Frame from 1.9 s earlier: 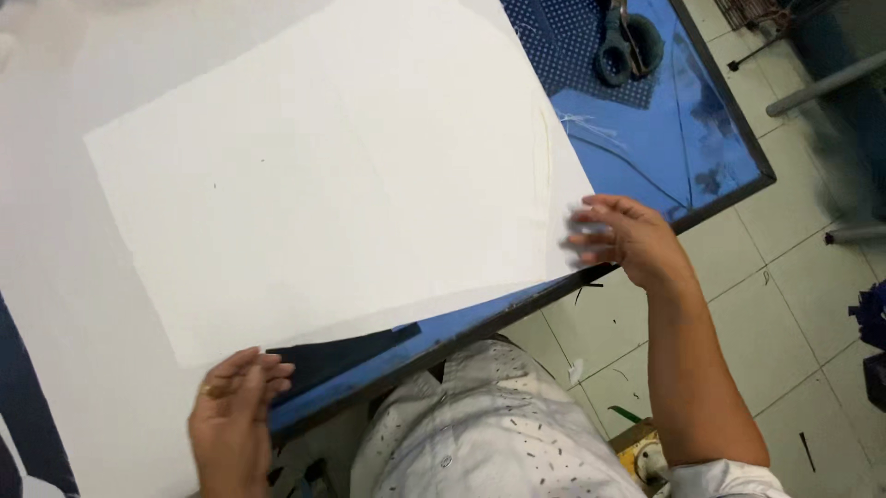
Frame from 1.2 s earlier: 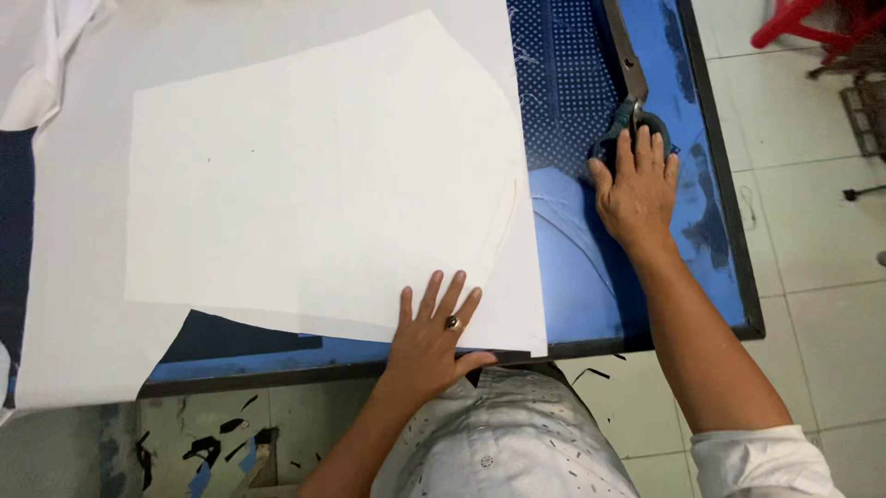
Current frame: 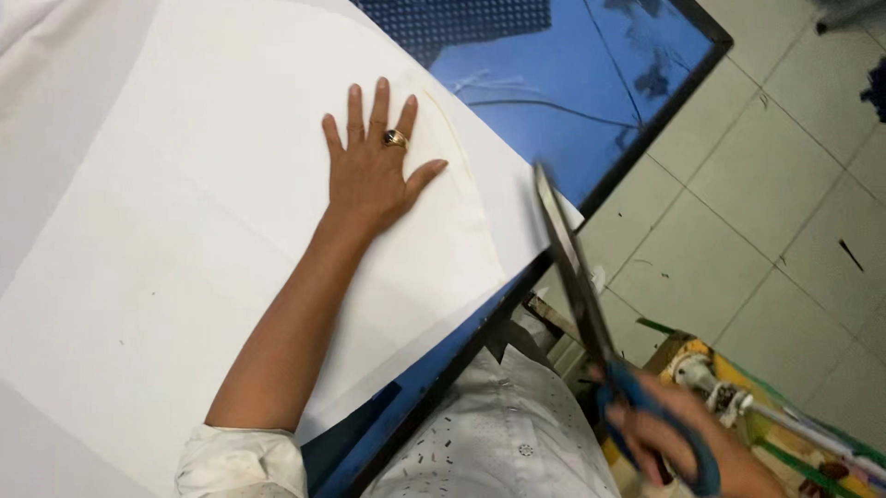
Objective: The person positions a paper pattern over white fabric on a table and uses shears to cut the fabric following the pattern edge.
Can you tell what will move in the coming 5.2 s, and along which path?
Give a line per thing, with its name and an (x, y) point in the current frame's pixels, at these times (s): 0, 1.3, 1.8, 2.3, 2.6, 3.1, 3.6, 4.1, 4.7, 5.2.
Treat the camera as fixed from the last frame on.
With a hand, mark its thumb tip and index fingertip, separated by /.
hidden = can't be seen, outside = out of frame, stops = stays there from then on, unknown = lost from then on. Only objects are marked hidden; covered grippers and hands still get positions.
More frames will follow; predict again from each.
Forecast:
large shears with blue handles: (592, 325) (557, 385) (559, 384) (551, 360) (551, 365) (541, 343) (532, 318) (523, 296) (527, 280) (512, 261)
left hand: (445, 166)/(414, 98) (503, 291)/(498, 276) (501, 285)/(502, 282) (499, 287)/(504, 287) (500, 287)/(504, 287) (495, 290)/(502, 288) (491, 288)/(498, 288) (491, 288)/(497, 287) (520, 300)/(510, 266) (517, 295)/(505, 278)
right hand: (617, 401)/(584, 376) (563, 470)/(574, 431) (577, 472)/(592, 453) (554, 447)/(569, 411) (563, 450)/(564, 422) (556, 431)/(558, 403) (539, 402)/(544, 389) (536, 367)/(532, 374) (543, 363)/(544, 360) (529, 335)/(520, 331)

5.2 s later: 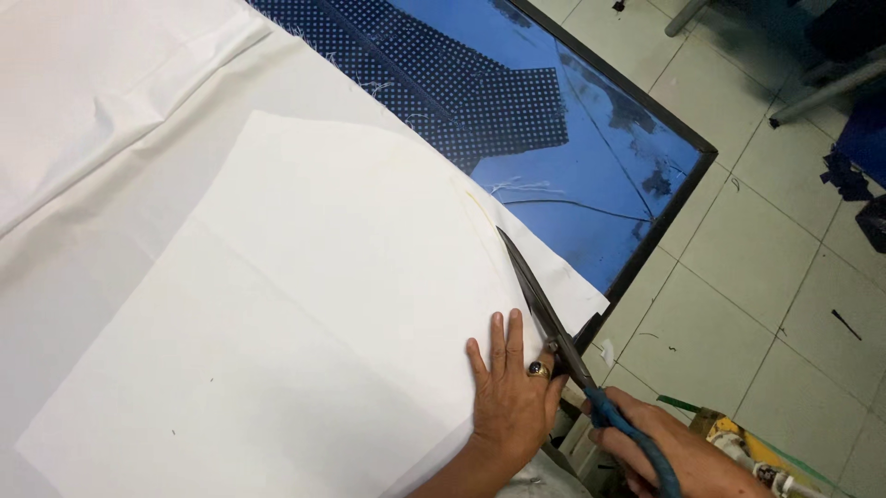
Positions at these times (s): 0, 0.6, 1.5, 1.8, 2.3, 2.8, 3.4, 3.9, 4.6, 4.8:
large shears with blue handles: (565, 349) (558, 317) (547, 272) (545, 260) (542, 247) (539, 236) (527, 219) (520, 206) (510, 178) (506, 172)
left hand: (562, 379)/(547, 363) (562, 376)/(551, 344) (565, 381)/(552, 341) (562, 377)/(551, 342) (565, 374)/(550, 343) (567, 371)/(549, 342) (568, 375)/(549, 346) (564, 372)/(547, 348) (546, 349)/(545, 341) (520, 315)/(502, 319)
right hand: (585, 422)/(570, 417) (584, 392)/(583, 394) (583, 340)/(574, 341) (587, 328)/(584, 333) (590, 307)/(590, 312) (589, 291)/(581, 294) (579, 274)/(581, 281) (577, 254)/(570, 259) (575, 215)/(566, 230) (572, 210)/(562, 216)

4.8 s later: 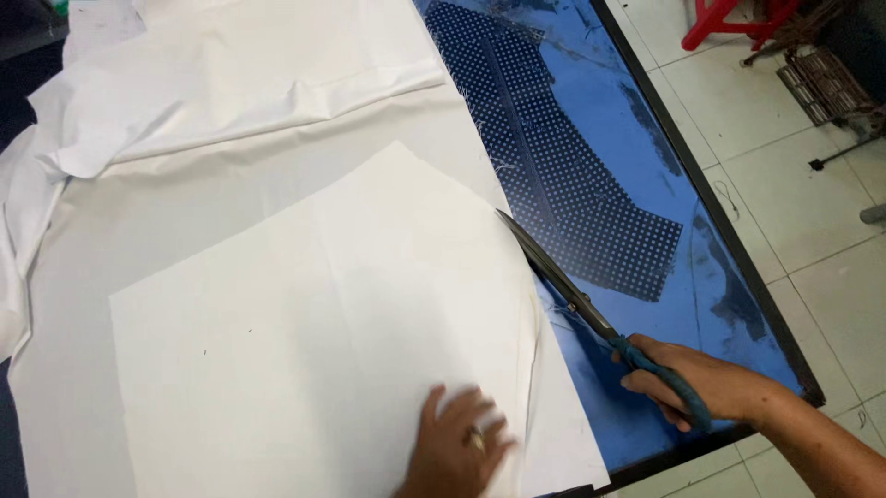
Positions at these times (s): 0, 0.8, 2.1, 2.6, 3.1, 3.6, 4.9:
large shears with blue handles: (577, 303) (572, 283) (563, 258) (553, 248) (533, 236) (532, 231) (493, 215)
left hand: (517, 442)/(499, 433) (472, 223)/(451, 189) (475, 226)/(449, 191) (473, 226)/(446, 190) (475, 227)/(444, 189) (476, 228)/(444, 190) (474, 224)/(437, 188)
right hand: (620, 378)/(610, 373) (623, 349)/(614, 346) (620, 318)/(606, 315) (614, 301)/(599, 293) (588, 295)/(574, 284) (588, 282)/(574, 285) (535, 269)/(528, 266)

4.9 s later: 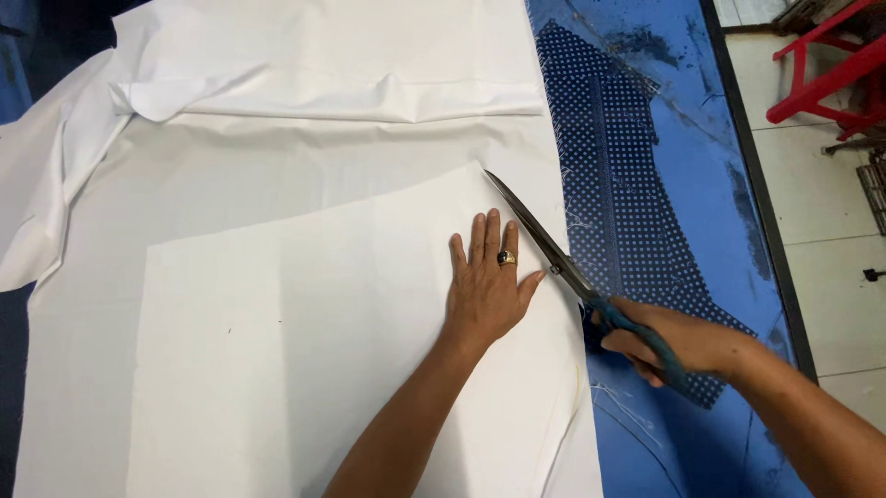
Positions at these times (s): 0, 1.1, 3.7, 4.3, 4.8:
large shears with blue handles: (565, 268) (545, 255) outside (644, 497) outside
left hand: (541, 271)/(511, 223) (541, 272)/(510, 227) outside outside outside
right hand: (599, 340)/(588, 332) (578, 326)/(580, 329) outside outside outside

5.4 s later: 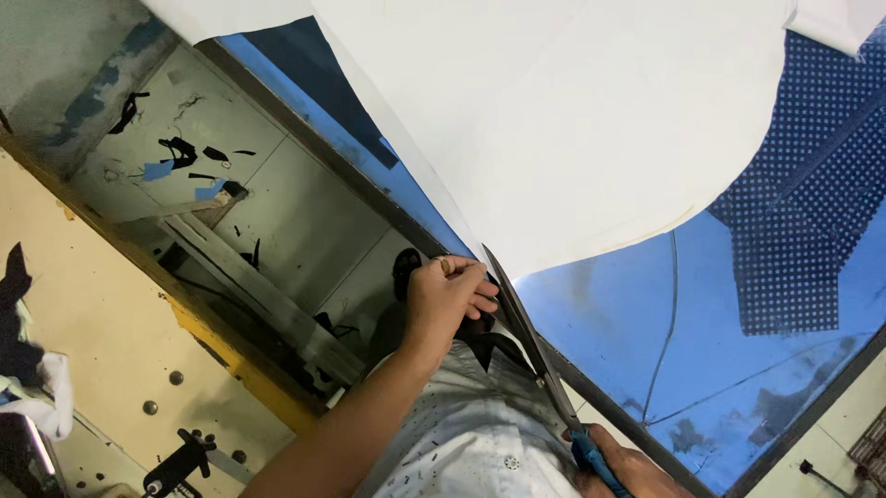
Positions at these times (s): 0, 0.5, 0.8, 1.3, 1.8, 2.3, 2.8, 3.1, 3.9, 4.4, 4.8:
large shears with blue handles: (550, 382) (560, 384) (548, 357) (547, 352) (552, 352) (557, 355) (524, 310) (518, 288) (489, 229) (446, 176) (418, 141)
narrow white fabric strip: (436, 201) (435, 196) (433, 194) (428, 189) (427, 186) (428, 185) (430, 183) (431, 183) (440, 186) stops
left hand: (477, 270)/(482, 272) (479, 271)/(483, 273) (481, 268)/(486, 275) (482, 271)/(485, 276) (466, 264)/(463, 259) (463, 240)/(460, 237) (464, 249)/(466, 245) (466, 245)/(461, 244) (467, 249)/(459, 258) (470, 255)/(463, 250) (466, 242)/(453, 256)
right hand: (569, 473)/(569, 450) (587, 475)/(580, 441) (578, 451)/(576, 407) (575, 436)/(567, 414) (584, 440)/(572, 411) (589, 434)/(578, 408) (548, 386)/(529, 373) (551, 388)/(529, 342) (533, 307)/(542, 264) (478, 254)/(494, 265) (453, 217)/(466, 227)

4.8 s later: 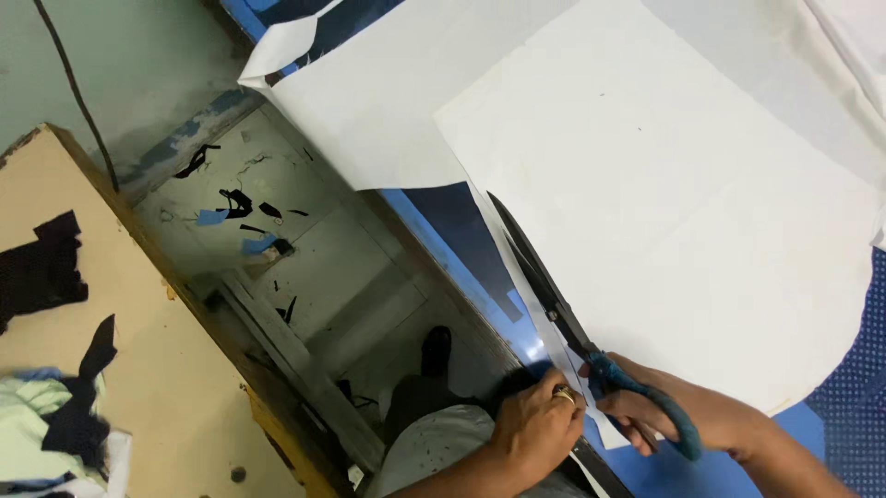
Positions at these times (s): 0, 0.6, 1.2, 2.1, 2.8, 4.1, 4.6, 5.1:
large shears with blue handles: (559, 313) (533, 275) (529, 252) (511, 232) (504, 220) outside (633, 460) hidden
left hand: (580, 400)/(563, 411) (579, 410)/(569, 416) (418, 144)/(424, 130) (423, 133)/(419, 117) (425, 131)/(422, 112) (515, 110)/(524, 81) (597, 88)/(602, 76) (595, 132)/(590, 144)
right hand: (596, 398)/(606, 409) (572, 354)/(552, 353) (550, 343)/(540, 347) (536, 286)/(532, 278) (527, 283)/(544, 263) outside (589, 487)/(567, 461) unknown

